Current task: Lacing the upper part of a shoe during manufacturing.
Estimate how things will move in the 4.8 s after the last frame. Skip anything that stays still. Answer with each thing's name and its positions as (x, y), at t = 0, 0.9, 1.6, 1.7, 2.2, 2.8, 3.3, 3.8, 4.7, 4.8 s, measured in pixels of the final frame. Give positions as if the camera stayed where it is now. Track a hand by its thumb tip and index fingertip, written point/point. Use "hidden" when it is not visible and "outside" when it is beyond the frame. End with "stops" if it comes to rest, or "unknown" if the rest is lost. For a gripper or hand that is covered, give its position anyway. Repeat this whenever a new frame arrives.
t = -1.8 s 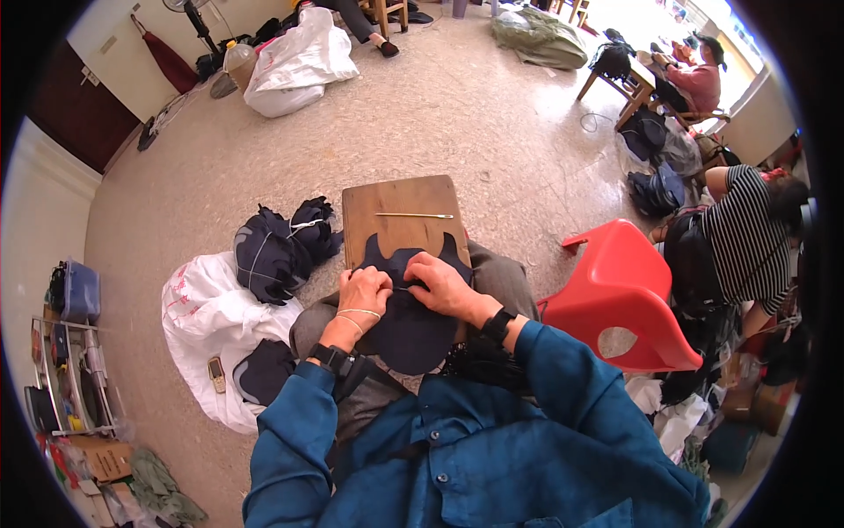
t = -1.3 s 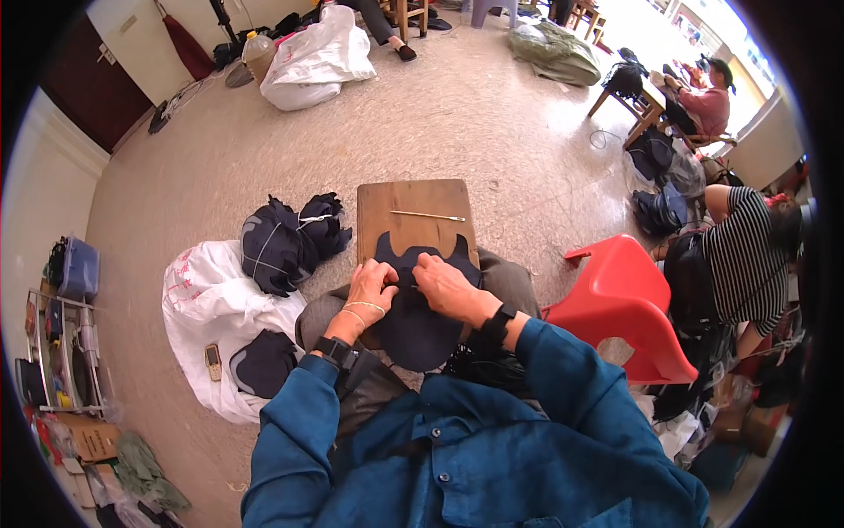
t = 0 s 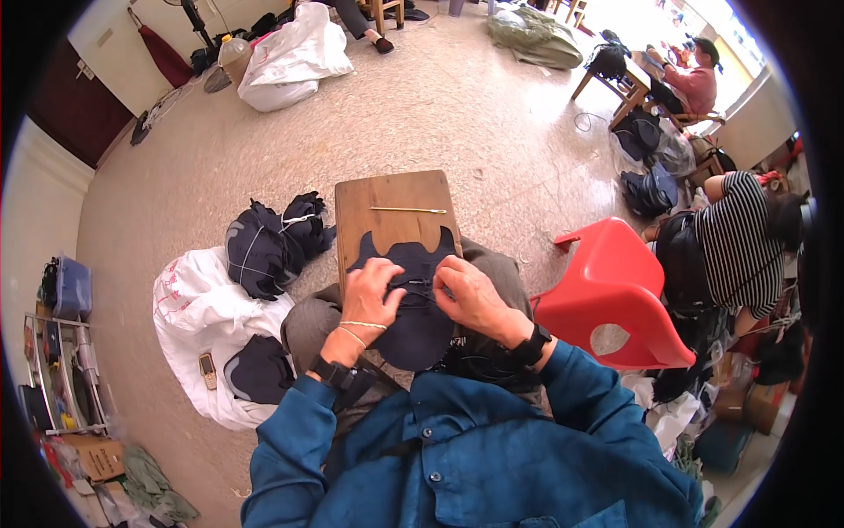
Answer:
left hand: (398, 288)/(397, 275) (415, 285)/(412, 281) (407, 285)/(412, 280) (410, 285)/(413, 280) (400, 279)/(399, 277) (362, 281)/(361, 279) (366, 275)/(367, 272) (371, 267)/(373, 264) (367, 261)/(363, 258) (370, 263)/(366, 260)
right hand: (439, 290)/(443, 285) (434, 281)/(437, 280) (440, 277)/(432, 277) (439, 277)/(432, 276) (438, 276)/(431, 274) (437, 287)/(433, 281) (439, 285)/(431, 281) (453, 263)/(441, 261) (443, 272)/(442, 267) (443, 274)/(443, 270)

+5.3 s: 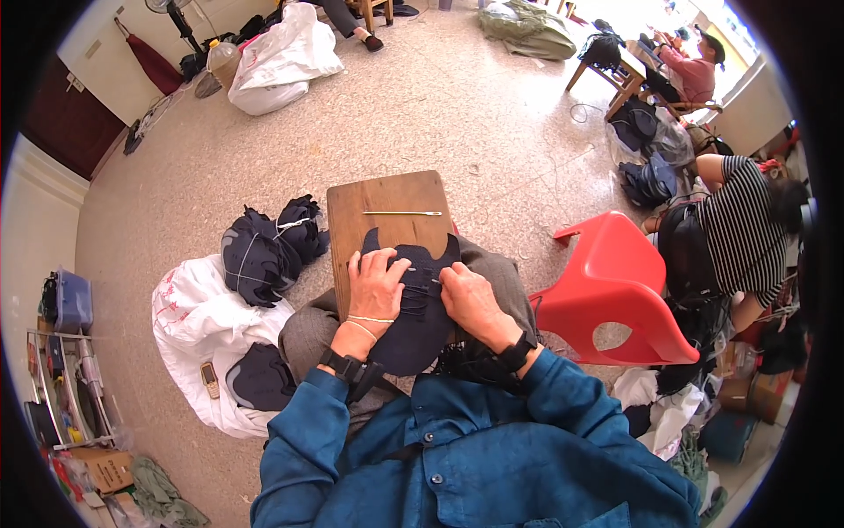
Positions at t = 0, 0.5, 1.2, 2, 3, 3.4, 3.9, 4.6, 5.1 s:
left hand: (401, 285)/(406, 263) (407, 283)/(404, 278) (416, 292)/(415, 278) (411, 279)/(411, 275) (381, 283)/(379, 283) (414, 283)/(412, 277) (413, 280)/(411, 276) (398, 278)/(398, 275) (409, 276)/(408, 275)
right hand: (445, 287)/(446, 281) (443, 282)/(444, 278) (437, 282)/(439, 281) (439, 284)/(436, 273) (440, 291)/(442, 279) (436, 287)/(437, 278) (436, 280)/(437, 277) (433, 272)/(431, 269) (431, 274)/(429, 271)

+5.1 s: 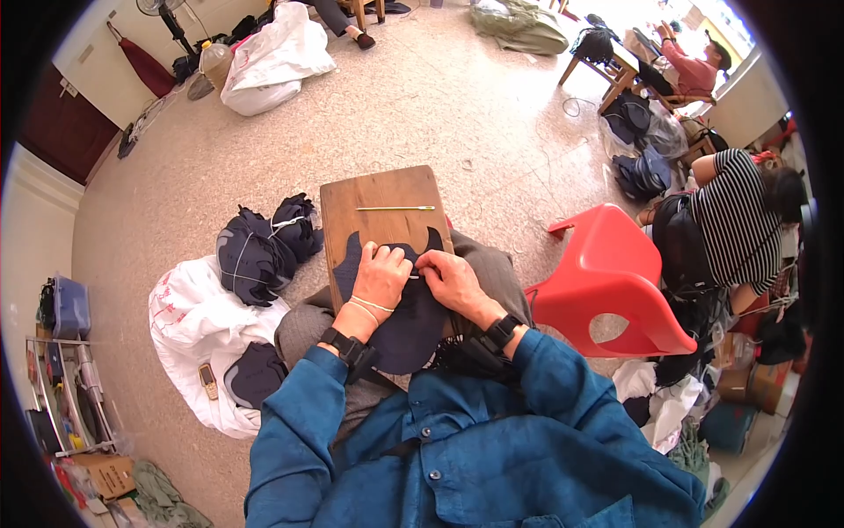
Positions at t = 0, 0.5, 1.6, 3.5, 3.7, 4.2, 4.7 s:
dark shoelace: (411, 285) (398, 290) stops
left hand: (404, 270)/(403, 269) (382, 277)/(379, 274) (368, 273)/(368, 270) (364, 283)/(363, 280) (367, 283)/(366, 280) (361, 276)/(359, 273) (365, 282)/(362, 280)
right hand: (426, 268)/(423, 265) (425, 267)/(423, 265) (426, 270)/(425, 266) (417, 271)/(413, 266) (415, 268)/(410, 263) (431, 284)/(426, 277) (423, 293)/(416, 283)

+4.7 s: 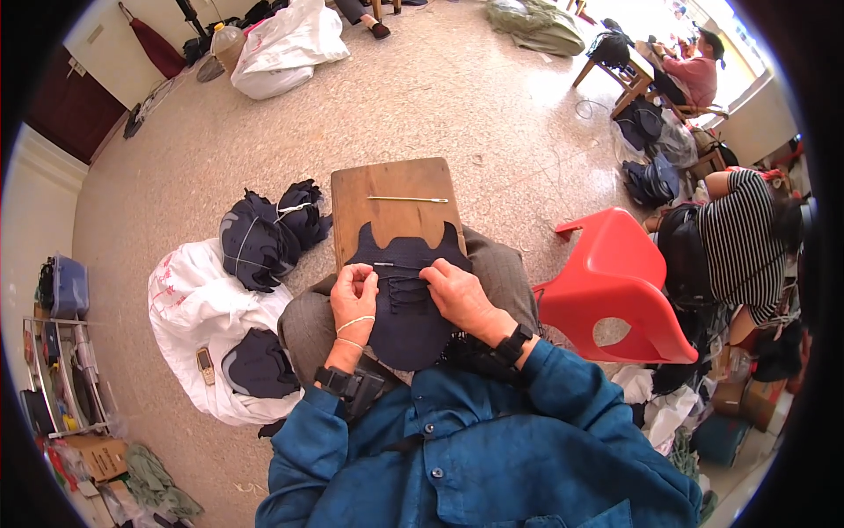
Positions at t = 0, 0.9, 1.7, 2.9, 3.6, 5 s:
left hand: (373, 273)/(370, 270) (386, 284)/(379, 274) (385, 284)/(381, 273) (395, 307)/(397, 300) (394, 315)/(389, 307) (400, 316)/(394, 306)
right hand: (432, 287)/(425, 277) (432, 282)/(427, 277) (399, 297)/(396, 291) (449, 302)/(444, 297) (427, 319)/(419, 309) (423, 318)/(421, 309)

